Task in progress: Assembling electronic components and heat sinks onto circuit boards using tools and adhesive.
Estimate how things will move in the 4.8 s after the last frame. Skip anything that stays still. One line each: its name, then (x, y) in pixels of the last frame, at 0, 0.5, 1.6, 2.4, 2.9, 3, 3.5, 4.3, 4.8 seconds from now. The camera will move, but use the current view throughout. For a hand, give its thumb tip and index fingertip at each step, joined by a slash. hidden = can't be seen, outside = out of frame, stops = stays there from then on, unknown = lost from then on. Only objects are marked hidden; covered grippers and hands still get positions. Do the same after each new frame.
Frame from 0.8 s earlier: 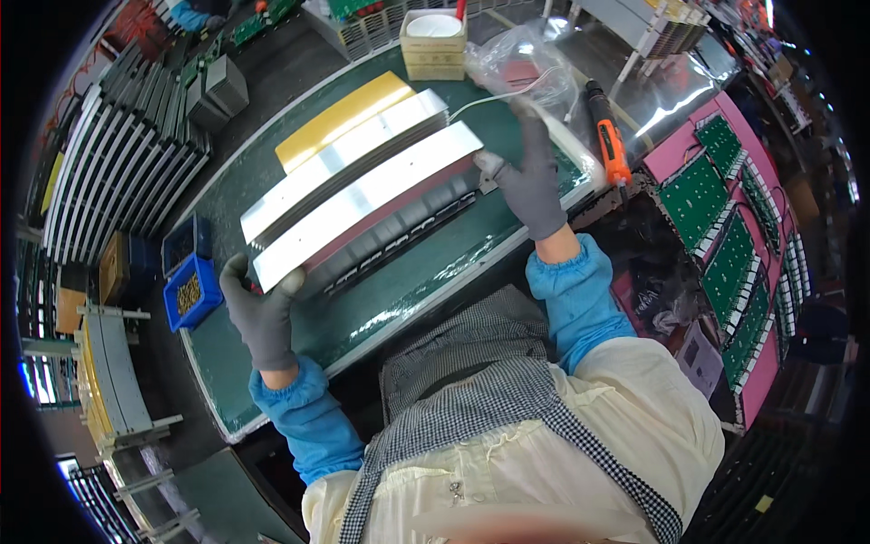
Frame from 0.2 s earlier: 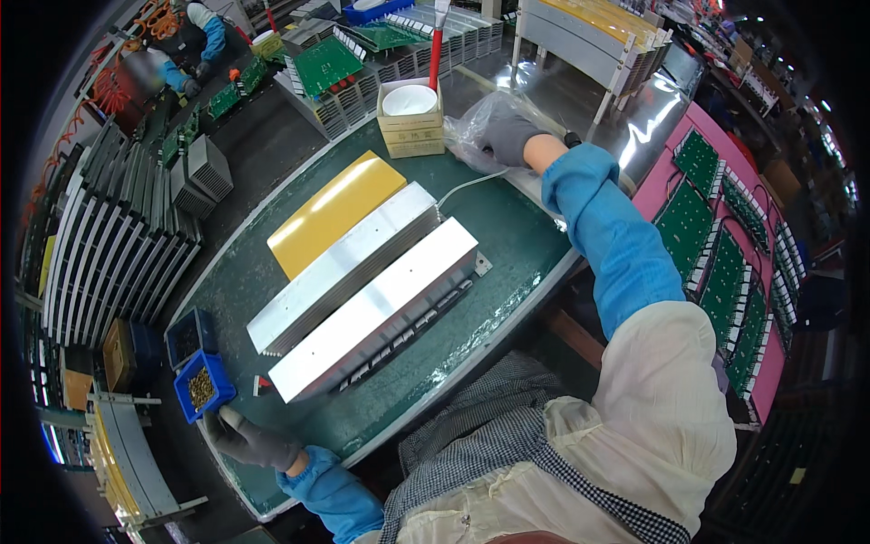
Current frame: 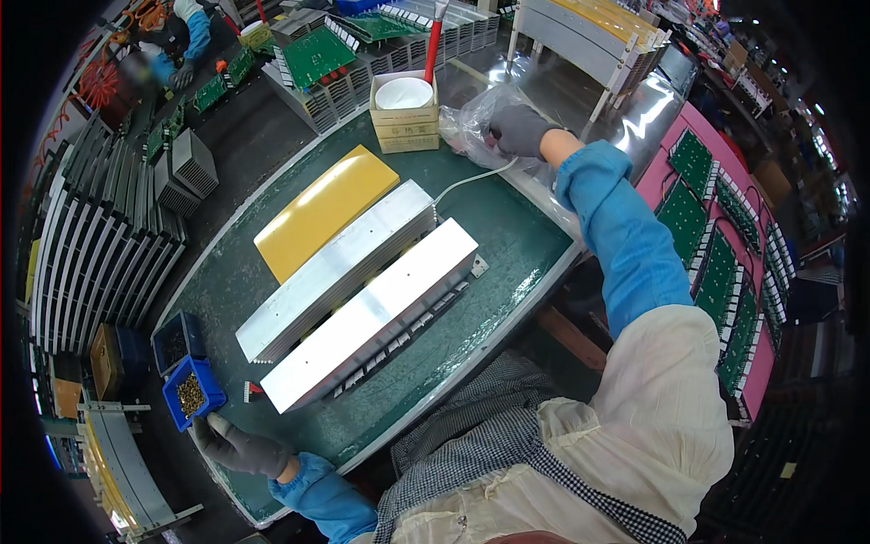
pink thermal pad strip: hidden hidden hidden hidden (504, 120) (517, 96) (360, 159) (272, 206) (323, 239)
left hand: (208, 420)/(194, 417) (212, 416)/(201, 412) (214, 414)/(206, 408) (216, 411)/(209, 405) (194, 423)/(183, 416) (163, 412)/(143, 395) (424, 67)/(421, 62) (222, 290)/(223, 267) (246, 303)/(266, 285)
right hand: (504, 149)/(492, 138) (505, 150)/(495, 133) (511, 157)/(501, 150) (512, 161)/(501, 152) (513, 109)/(507, 99) (532, 70)/(519, 61) outside (348, 138)/(338, 134) (393, 177)/(383, 181)

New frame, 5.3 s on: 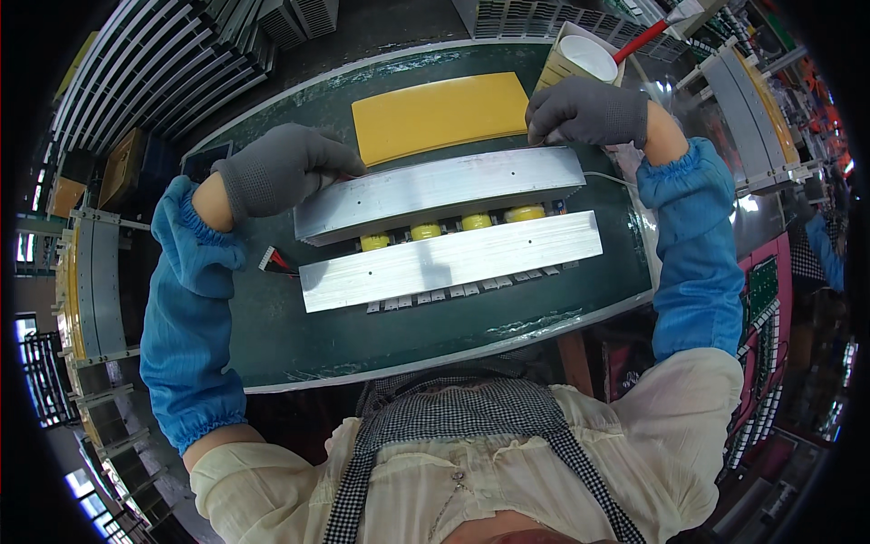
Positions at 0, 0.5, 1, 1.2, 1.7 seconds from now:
left hand: (323, 179)/(354, 171) (292, 181)/(326, 163) (340, 222)/(339, 175) (335, 226)/(335, 178) (332, 225)/(333, 175)
right hand: (551, 139)/(536, 140) (589, 136)/(547, 102) (566, 198)/(545, 105) (561, 201)/(544, 101) (560, 203)/(540, 106)

